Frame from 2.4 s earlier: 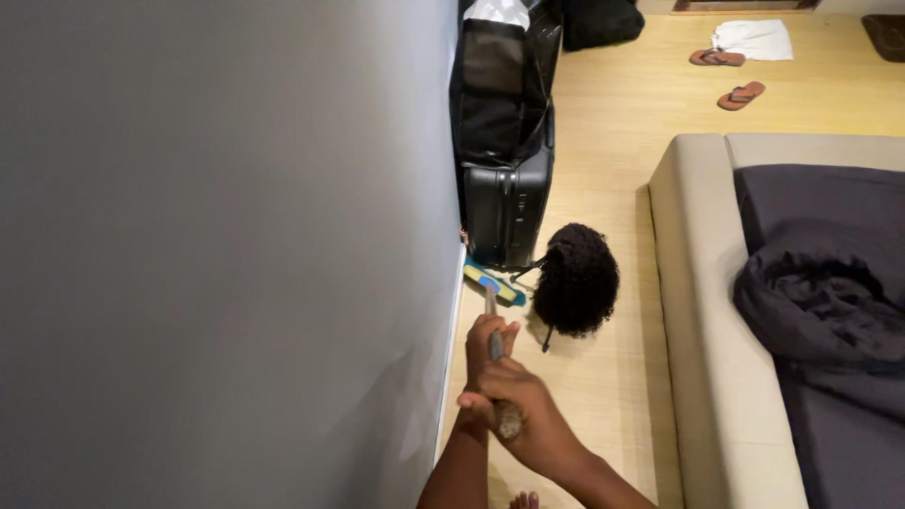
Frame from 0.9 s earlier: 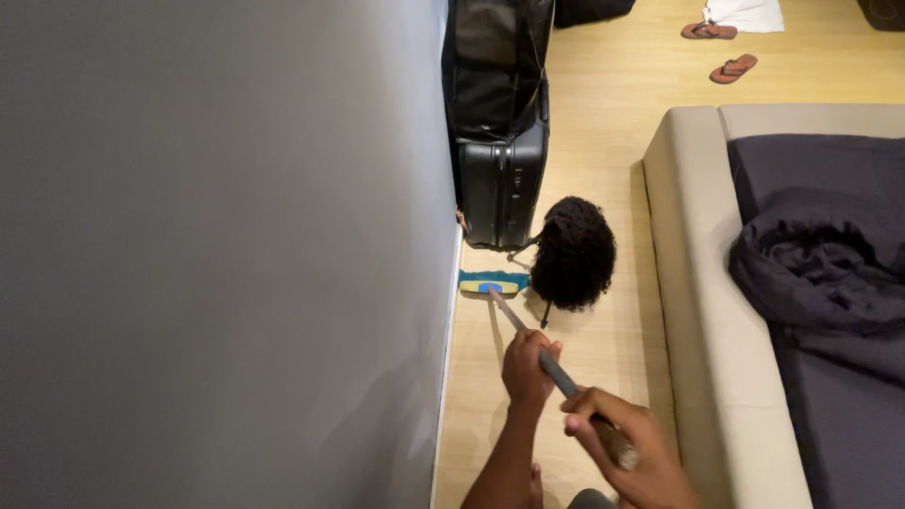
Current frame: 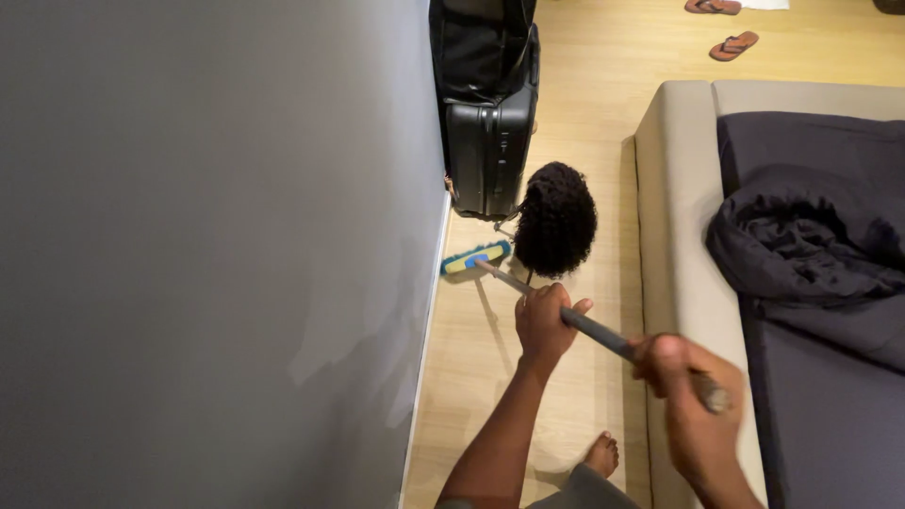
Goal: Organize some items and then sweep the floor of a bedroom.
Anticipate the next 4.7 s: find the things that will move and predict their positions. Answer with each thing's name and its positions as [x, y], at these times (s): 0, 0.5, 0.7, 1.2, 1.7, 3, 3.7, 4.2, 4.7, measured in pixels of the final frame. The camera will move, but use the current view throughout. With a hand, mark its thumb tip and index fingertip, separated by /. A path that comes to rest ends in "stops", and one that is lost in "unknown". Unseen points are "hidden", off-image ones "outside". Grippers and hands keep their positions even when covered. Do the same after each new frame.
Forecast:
broom with teal bristles: [518, 286] [560, 340] [620, 352] [626, 387] [688, 366] [755, 183] [759, 119] [792, 129] [855, 188]
left hand: [592, 301]/[565, 312] [627, 344]/[611, 357] [702, 348]/[675, 371] [703, 368]/[683, 383] [733, 356]/[725, 363] [790, 204]/[775, 220] [591, 189]/[581, 189] [595, 190]/[590, 194] [634, 242]/[632, 246]
right hand: [668, 338]/[639, 373] [718, 390]/[725, 425] [868, 375]/[846, 403] outside outside outside [827, 79]/[814, 112] [872, 67]/[855, 96] outside

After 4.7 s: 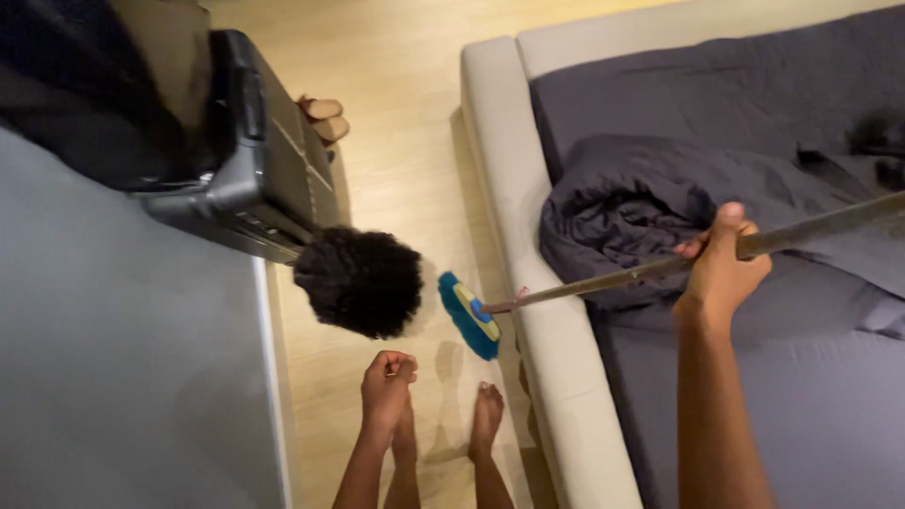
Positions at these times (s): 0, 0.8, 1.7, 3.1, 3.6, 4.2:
broom with teal bristles: [615, 279] [604, 300] [617, 305] [577, 331] [582, 334] [559, 328]
left hand: [409, 362]/[410, 364] [504, 340]/[495, 338] [615, 327]/[594, 283] [443, 332]/[437, 324] [455, 323]/[451, 320] [332, 283]/[333, 280]
right hand: [731, 206]/[711, 235] [625, 282]/[632, 280] [689, 275]/[692, 280] [611, 312]/[616, 312] [589, 321]/[592, 335] [479, 262]/[474, 268]

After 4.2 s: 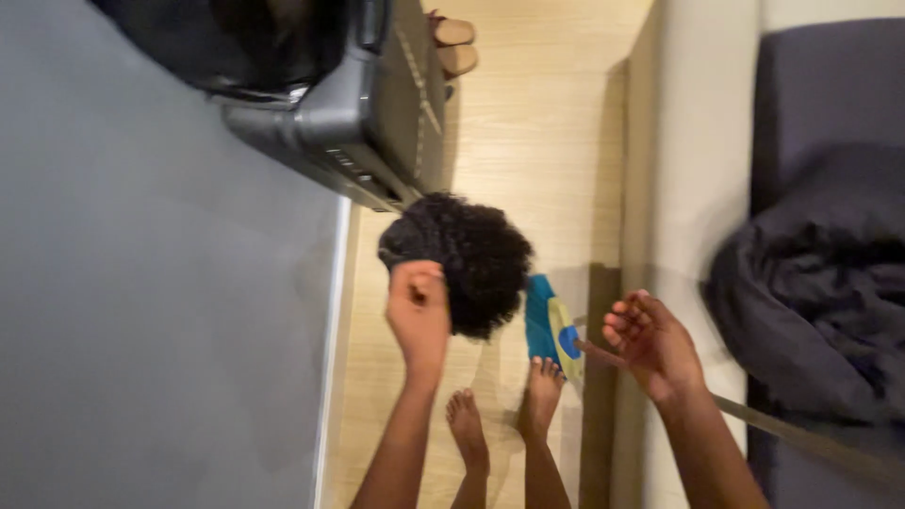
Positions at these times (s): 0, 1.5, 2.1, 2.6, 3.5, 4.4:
curly black wig on a tripod stand: [460, 263] [433, 269] [344, 297] [337, 299] [339, 283] [332, 280]
left hand: [433, 274]/[435, 269] [373, 259]/[385, 253] [276, 296]/[296, 295] [256, 300]/[275, 296] [273, 250]/[290, 264] [280, 244]/[267, 253]
right hand: [644, 297]/[632, 303] [376, 307]/[410, 242] [279, 336]/[304, 267] [267, 337]/[283, 272] [278, 311]/[325, 254] [274, 307]/[325, 281]

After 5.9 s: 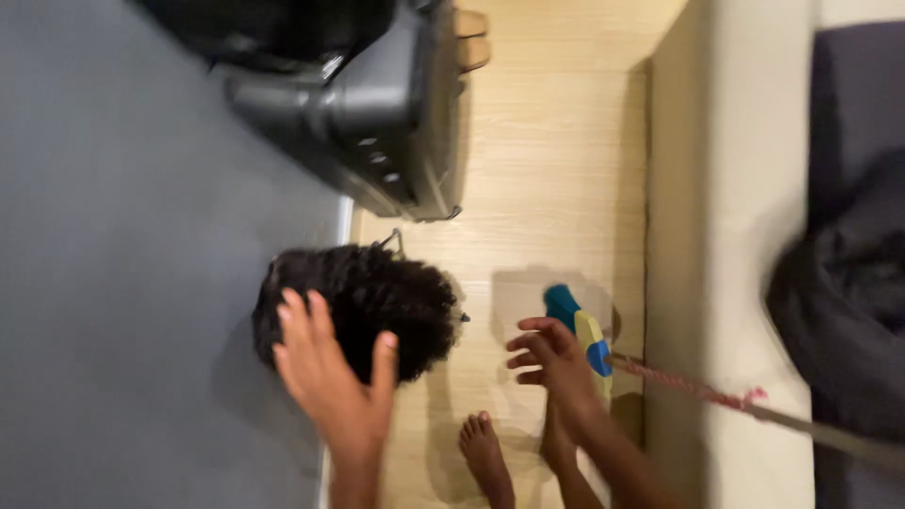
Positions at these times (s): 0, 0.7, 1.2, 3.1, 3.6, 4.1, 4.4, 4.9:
broom with teal bristles: [749, 409] [862, 443] outside outside outside outside outside outside
left hand: [393, 333]/[314, 293] [739, 432]/[715, 439] outside unknown
right hand: [531, 333]/[525, 325] outside outside outside unknown

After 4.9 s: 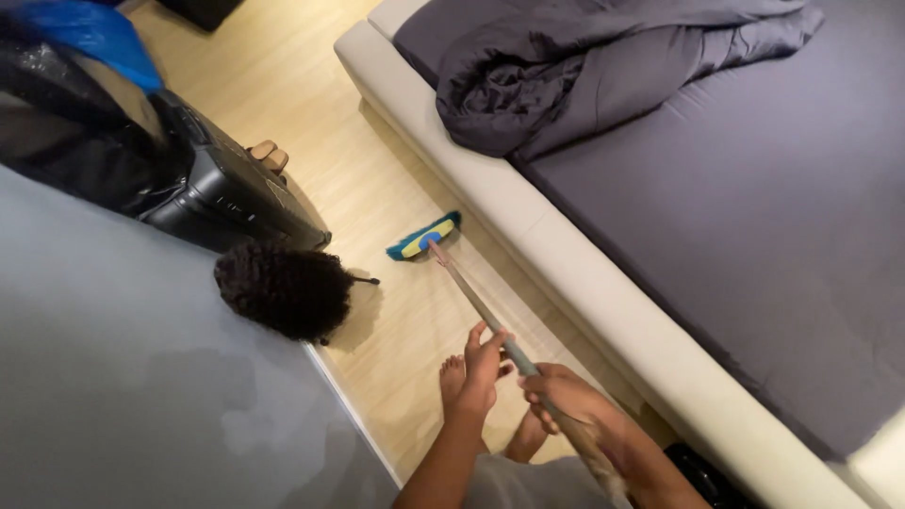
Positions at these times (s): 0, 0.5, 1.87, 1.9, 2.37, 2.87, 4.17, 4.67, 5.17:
broom with teal bristles: [495, 325] [577, 384] [387, 251] [383, 245] [367, 216] hidden [424, 147] [368, 52] [367, 74]
left hand: [503, 336]/[495, 326] [632, 442]/[631, 407] [412, 278]/[410, 252] [409, 278]/[407, 251] [362, 257]/[353, 224] [405, 254]/[413, 239] [415, 145]/[418, 137] [379, 154]/[380, 146] [368, 114]/[369, 108]
right hand: [524, 380]/[528, 389] [674, 461]/[679, 476] [454, 312]/[459, 326] [443, 301]/[449, 315] [409, 263]/[425, 261] unknown

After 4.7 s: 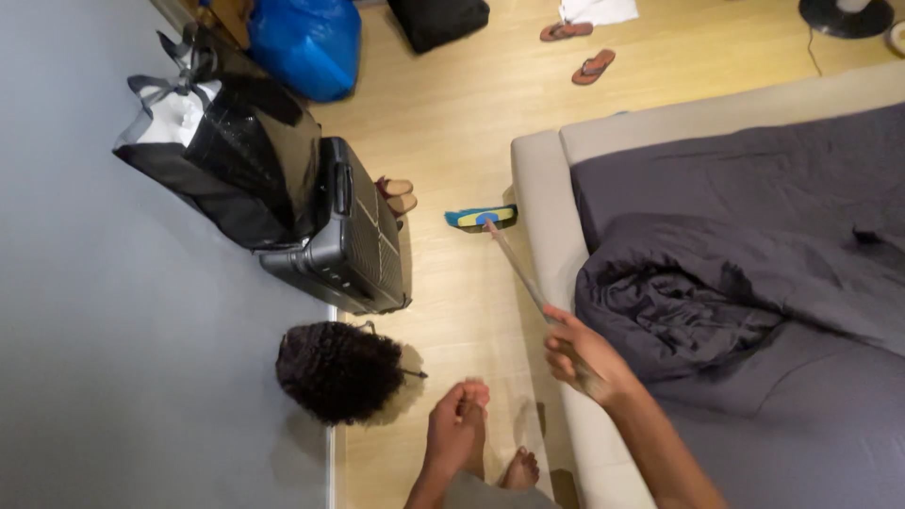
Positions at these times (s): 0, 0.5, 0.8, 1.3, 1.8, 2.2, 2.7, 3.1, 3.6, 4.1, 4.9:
broom with teal bristles: [530, 286] [518, 295] [466, 195] [487, 195] [489, 184] [488, 109] [488, 135] [460, 115] [514, 68] [472, 90] [441, 43]
left hand: [479, 407]/[487, 396] [495, 336]/[500, 329] [470, 286]/[474, 279] [481, 233]/[456, 200] [508, 224]/[508, 219] [499, 128]/[495, 138] [496, 158]/[502, 175] [483, 126]/[483, 143] [532, 80]/[524, 106] [492, 97]/[487, 117] [458, 39]/[453, 63]
right hand: [553, 334]/[545, 314] [567, 347]/[554, 337] [483, 226]/[480, 222] [570, 175]/[556, 204] [464, 132]/[468, 147] [494, 92]/[489, 84] [486, 16]/[510, 38] [459, 53]/[484, 78] outside [462, 54]/[482, 63] outside/[456, 14]

